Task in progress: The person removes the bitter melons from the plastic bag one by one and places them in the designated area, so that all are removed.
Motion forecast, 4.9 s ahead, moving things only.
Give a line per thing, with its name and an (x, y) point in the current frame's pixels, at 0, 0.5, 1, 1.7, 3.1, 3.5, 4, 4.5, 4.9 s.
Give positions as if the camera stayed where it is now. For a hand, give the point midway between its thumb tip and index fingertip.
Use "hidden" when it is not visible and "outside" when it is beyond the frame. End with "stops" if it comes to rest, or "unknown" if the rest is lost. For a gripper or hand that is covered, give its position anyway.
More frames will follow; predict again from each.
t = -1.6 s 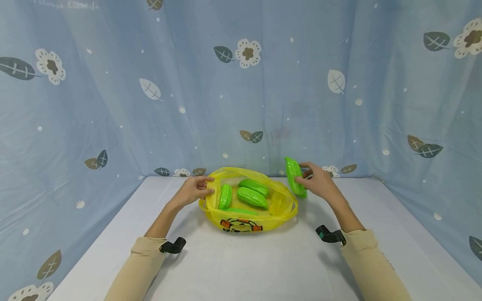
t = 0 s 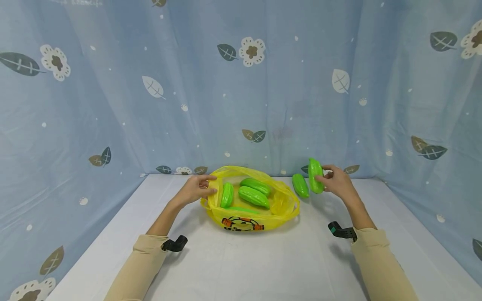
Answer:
green bitter melon: (316, 176) (317, 179) (316, 182) (315, 184) (312, 185) stops

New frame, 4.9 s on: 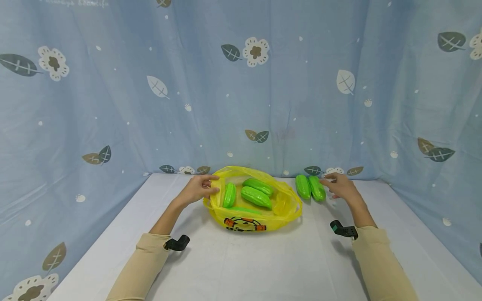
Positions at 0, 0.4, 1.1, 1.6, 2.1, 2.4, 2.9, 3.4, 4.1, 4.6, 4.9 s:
right hand: (323, 179) (321, 173) (310, 170) (302, 171) (294, 174) (291, 176) (286, 179) (278, 183) (267, 191) (263, 194) (259, 197)

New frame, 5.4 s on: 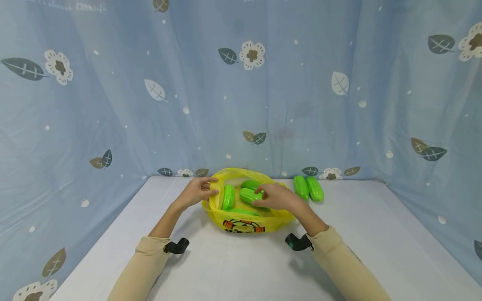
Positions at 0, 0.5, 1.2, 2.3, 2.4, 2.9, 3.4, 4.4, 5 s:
right hand: (252, 201) (248, 204) (243, 207) (244, 213) stops

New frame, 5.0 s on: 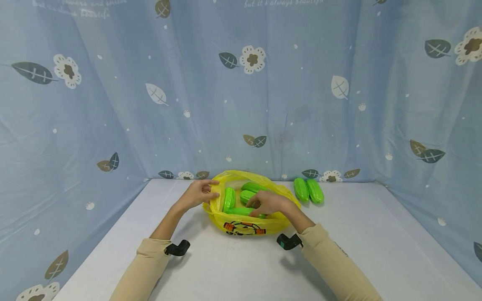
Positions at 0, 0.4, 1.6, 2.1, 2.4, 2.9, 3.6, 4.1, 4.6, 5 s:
green bitter melon: (245, 213) (247, 212) (256, 207) (263, 205) (268, 203) (275, 201) (286, 196) (293, 192) (297, 190) (300, 189)
right hand: (245, 215) (247, 214) (256, 206) (264, 203) (269, 201) (277, 199) (288, 195) (296, 192) (301, 189) (304, 188)

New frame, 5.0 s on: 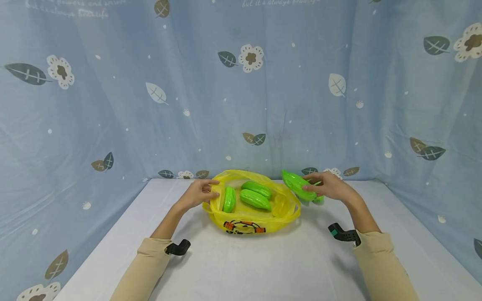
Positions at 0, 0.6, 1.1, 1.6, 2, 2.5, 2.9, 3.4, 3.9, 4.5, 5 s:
green bitter melon: (299, 186) (303, 184) (307, 181) (311, 179) (315, 177) (319, 175) (322, 175) (324, 175) (327, 177) (330, 181) (330, 184)
right hand: (302, 185) (307, 183) (311, 180) (315, 179) (319, 176) (324, 175) (326, 175) (330, 175) (332, 177) (335, 181) (336, 184)

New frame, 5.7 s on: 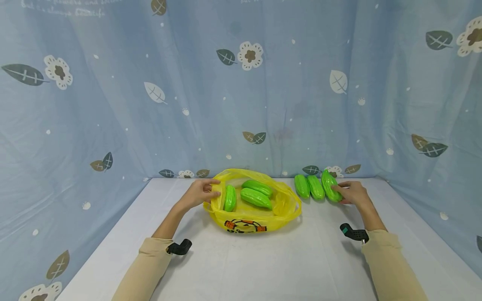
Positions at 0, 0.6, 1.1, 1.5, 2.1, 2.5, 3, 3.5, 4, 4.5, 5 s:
right hand: (337, 188) (337, 189) (337, 189) (339, 188) (338, 187) (338, 188) (337, 188) (338, 183) (335, 175) (330, 171) (322, 171)

